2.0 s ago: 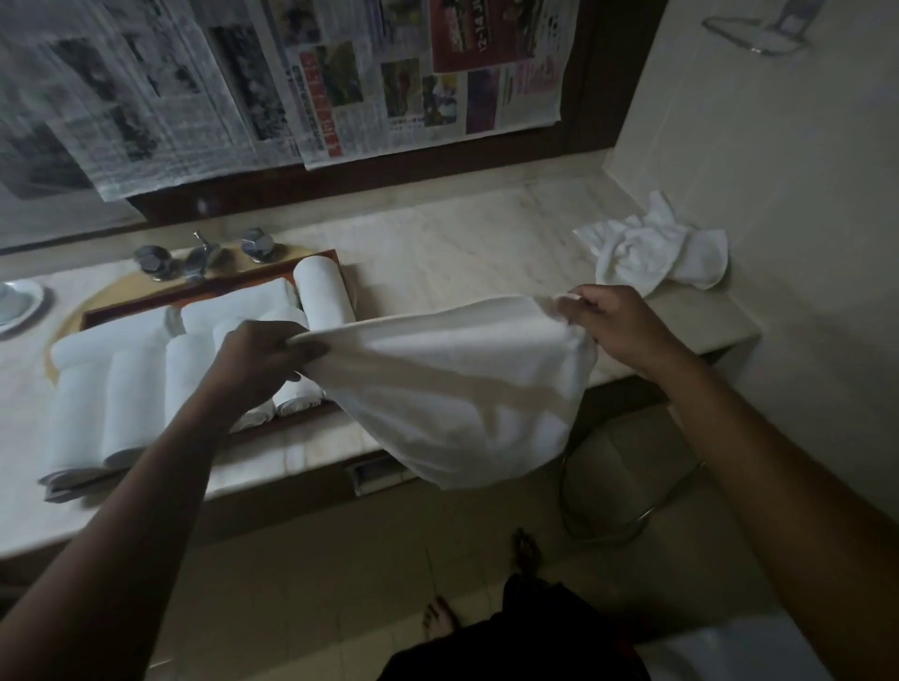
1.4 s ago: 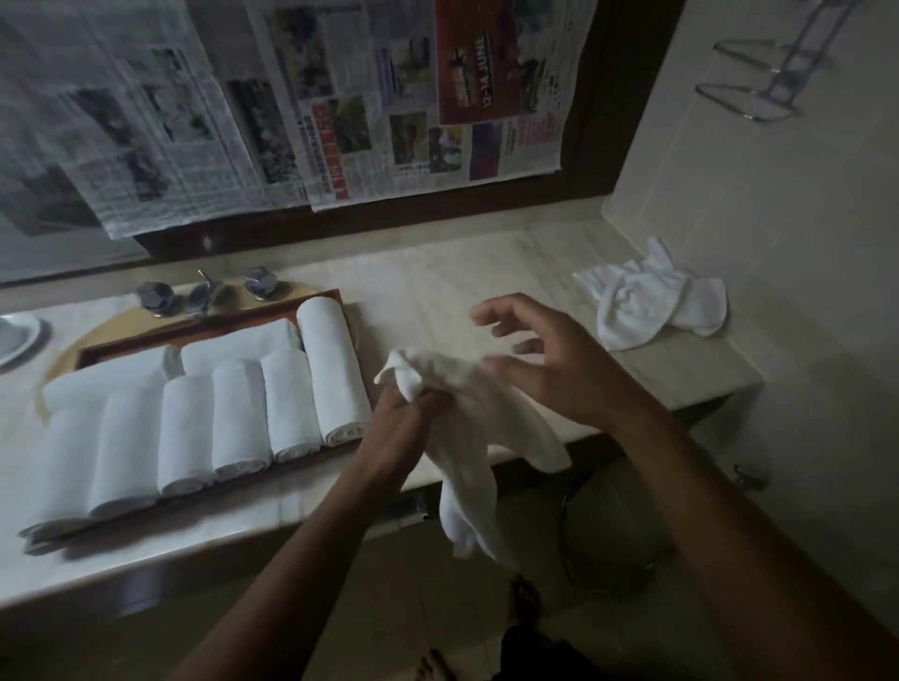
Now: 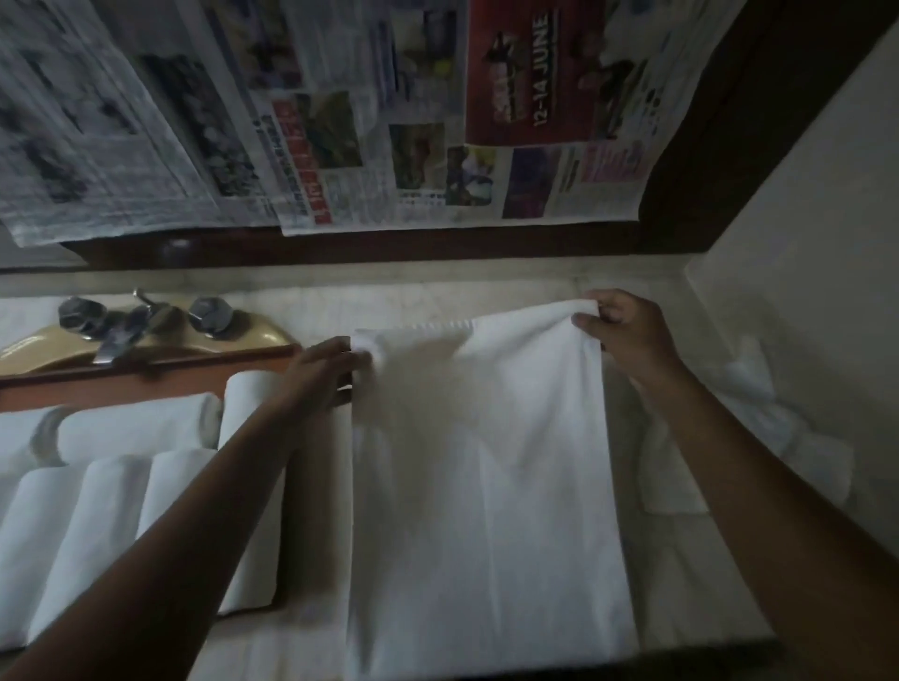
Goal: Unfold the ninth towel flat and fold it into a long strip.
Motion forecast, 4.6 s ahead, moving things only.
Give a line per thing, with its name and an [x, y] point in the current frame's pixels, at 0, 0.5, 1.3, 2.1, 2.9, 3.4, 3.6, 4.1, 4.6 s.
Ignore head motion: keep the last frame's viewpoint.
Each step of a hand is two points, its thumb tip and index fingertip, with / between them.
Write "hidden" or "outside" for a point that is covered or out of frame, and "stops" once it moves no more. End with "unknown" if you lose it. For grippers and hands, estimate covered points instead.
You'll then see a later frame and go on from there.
white hand towel: [485, 491] [457, 432] [451, 460] [451, 460] [451, 460] [451, 460] [451, 460] [435, 494] [458, 478]
left hand: [367, 363]/[374, 360] [377, 302]/[359, 280] [416, 382]/[410, 349] [433, 522]/[420, 471] [372, 651]/[360, 590] [489, 497]/[474, 463] [536, 454]/[519, 426] [573, 432]/[552, 417] [577, 423]/[574, 423]
right hand: [574, 320]/[582, 300] [519, 294]/[534, 272] [485, 376]/[484, 347] [496, 499]/[504, 456] [566, 594]/[569, 549] [574, 438]/[568, 423] [563, 369]/[559, 354] [519, 296]/[526, 293] [545, 271]/[542, 269]

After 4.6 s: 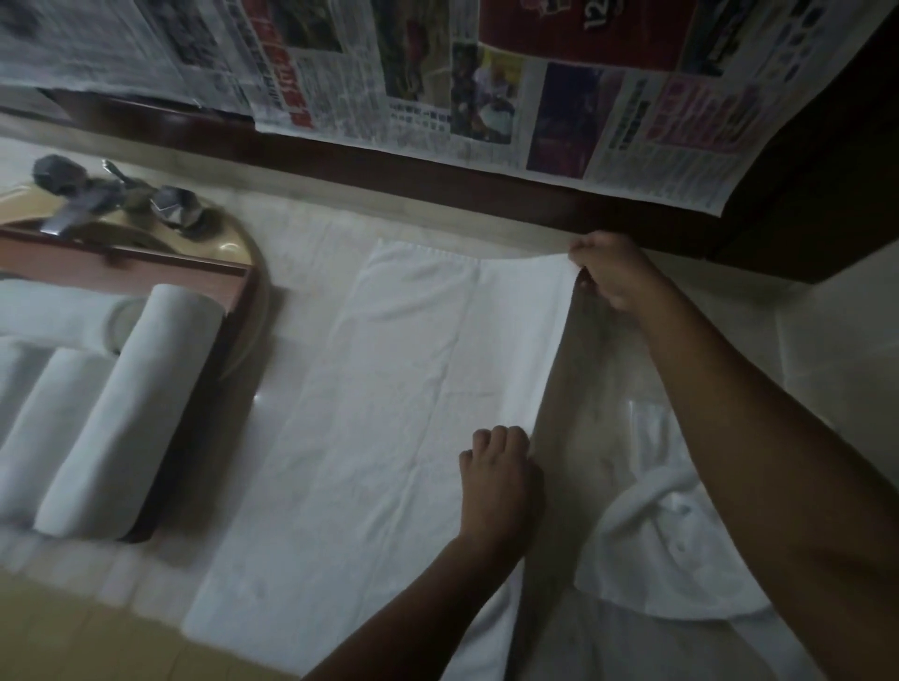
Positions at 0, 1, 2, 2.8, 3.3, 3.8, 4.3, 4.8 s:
white hand towel: [407, 456] [413, 456] [410, 452] [409, 444] [407, 448] [402, 448] [403, 447] [397, 428]
left hand: [529, 462]/[525, 459] [315, 391]/[313, 403] [315, 410]/[305, 414] [299, 420]/[285, 426] [265, 461]/[253, 482] [260, 469]/[238, 487] [240, 527]/[230, 558] [226, 534]/[222, 564]
right hand: [572, 255]/[566, 251] [382, 245]/[394, 250] [381, 287]/[378, 264] [350, 331]/[349, 301] [355, 341]/[353, 307] [321, 388]/[327, 361] [331, 400]/[325, 367] [288, 477]/[281, 439]

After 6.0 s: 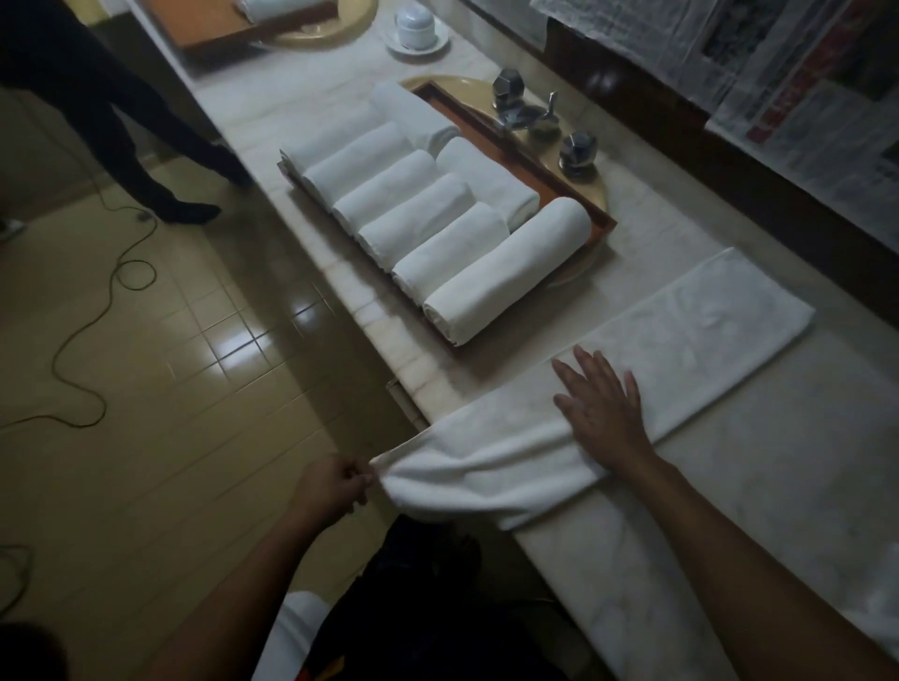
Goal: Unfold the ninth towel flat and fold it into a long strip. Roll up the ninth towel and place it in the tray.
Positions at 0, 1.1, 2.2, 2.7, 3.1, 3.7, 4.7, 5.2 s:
white hand towel: [590, 400] [634, 385] [639, 370] [639, 369] [645, 364] [648, 357] [617, 387] [615, 385]
left hand: [369, 479]/[365, 490] [643, 409]/[665, 366] [632, 432]/[654, 390] [623, 437]/[649, 396] [622, 451]/[651, 407] [571, 416]/[605, 385] [455, 463]/[489, 457] [468, 444]/[477, 441]
right hand: [564, 394]/[559, 362] [686, 282]/[711, 266] [670, 315]/[685, 288] [646, 324]/[645, 296] [677, 292]/[691, 268] [603, 447]/[637, 425] [519, 546]/[527, 515] [540, 526]/[538, 521]

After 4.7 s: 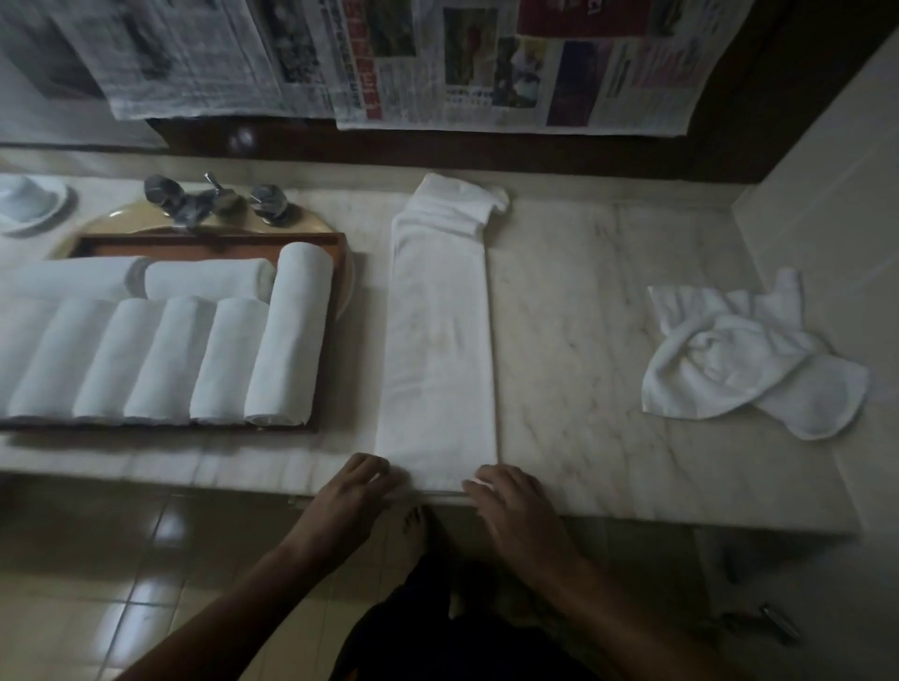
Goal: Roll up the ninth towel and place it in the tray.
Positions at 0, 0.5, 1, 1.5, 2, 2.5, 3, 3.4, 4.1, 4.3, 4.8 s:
white hand towel: [441, 344] [436, 345] [435, 341] [434, 337] [436, 334] [434, 330] [434, 330] [434, 333] [434, 328] [434, 325] [438, 343]
left hand: [389, 507]/[407, 476] [384, 484]/[388, 475] [386, 475]/[396, 470] [380, 497]/[399, 488] [383, 460]/[393, 446] [383, 448]/[396, 444] [377, 469]/[403, 448] [380, 453]/[381, 439] [388, 448]/[398, 417] [398, 471]/[417, 427] [384, 472]/[404, 448]
right hand: [483, 510]/[468, 485] [480, 483]/[478, 481] [483, 483]/[465, 467] [475, 495]/[452, 477] [482, 462]/[463, 445] [481, 458]/[461, 453] [484, 473]/[457, 442] [480, 452]/[471, 449] [457, 489]/[442, 445] [454, 474]/[443, 434] [476, 471]/[458, 452]

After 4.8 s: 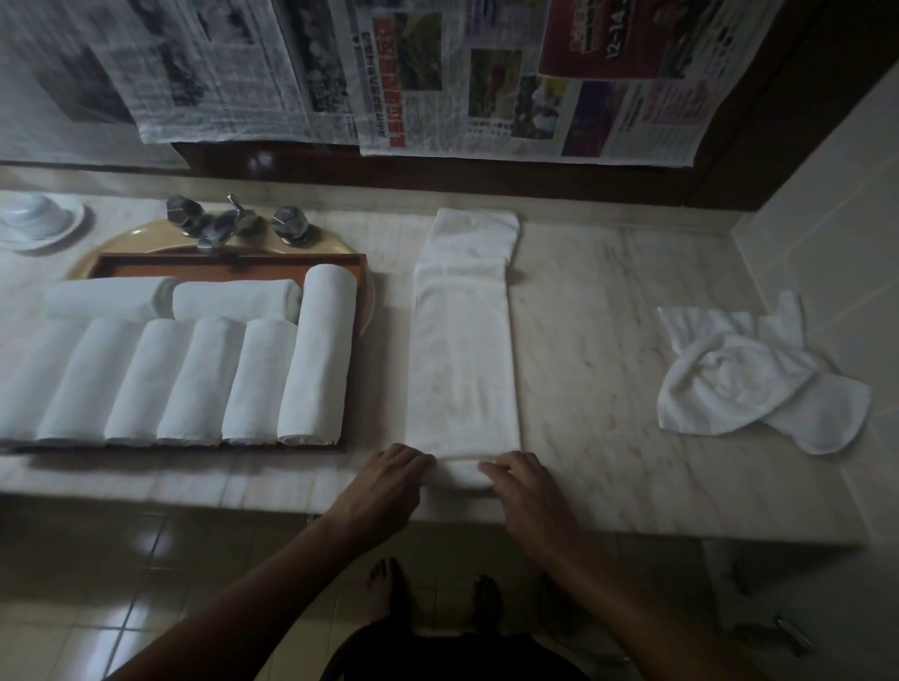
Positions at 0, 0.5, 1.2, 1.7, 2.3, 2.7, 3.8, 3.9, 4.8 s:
left hand: [413, 490]/[432, 465] [421, 466]/[412, 459] [434, 489]/[444, 434] [411, 489]/[429, 463] [422, 460]/[415, 453] [438, 464]/[435, 425] [427, 481]/[426, 452] [425, 472]/[417, 450] [426, 474]/[438, 413]
right hand: [504, 488]/[484, 468] [509, 468]/[498, 459] [479, 481]/[473, 433] [501, 497]/[486, 466] [511, 466]/[506, 454] [482, 485]/[475, 440] [495, 497]/[497, 454] [497, 485]/[502, 453] [477, 472]/[474, 413]

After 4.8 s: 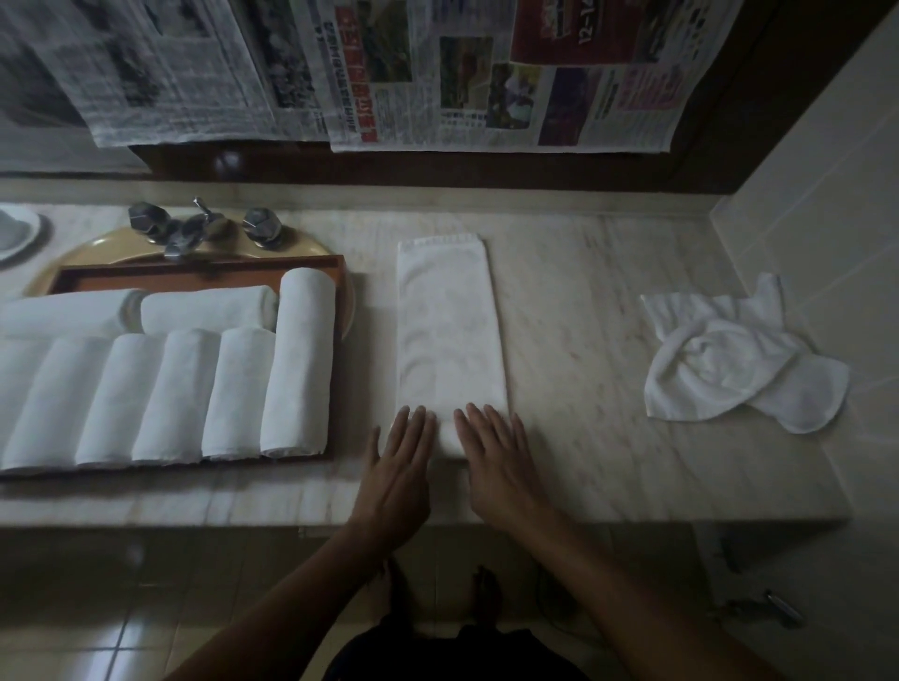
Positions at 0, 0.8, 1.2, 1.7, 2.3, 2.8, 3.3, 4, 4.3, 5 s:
white hand towel: [449, 359] [450, 400] [450, 391] [450, 377] [450, 418] [453, 409] [452, 393] [453, 394] [451, 388] [460, 438]
left hand: [416, 477]/[425, 415] [416, 492]/[412, 469] [414, 458]/[409, 458] [419, 482]/[431, 418] [421, 506]/[419, 462] [429, 477]/[422, 450] [454, 452]/[436, 411] [462, 449]/[443, 418] [461, 449]/[440, 420] [426, 517]/[429, 466]
right hand: [468, 472]/[462, 412] [473, 493]/[481, 476] [475, 471]/[470, 449] [467, 477]/[460, 414] [466, 512]/[465, 461] [475, 480]/[460, 457] [467, 405]/[462, 381] [468, 336]/[479, 310] [484, 352]/[482, 331] [507, 510]/[479, 465]

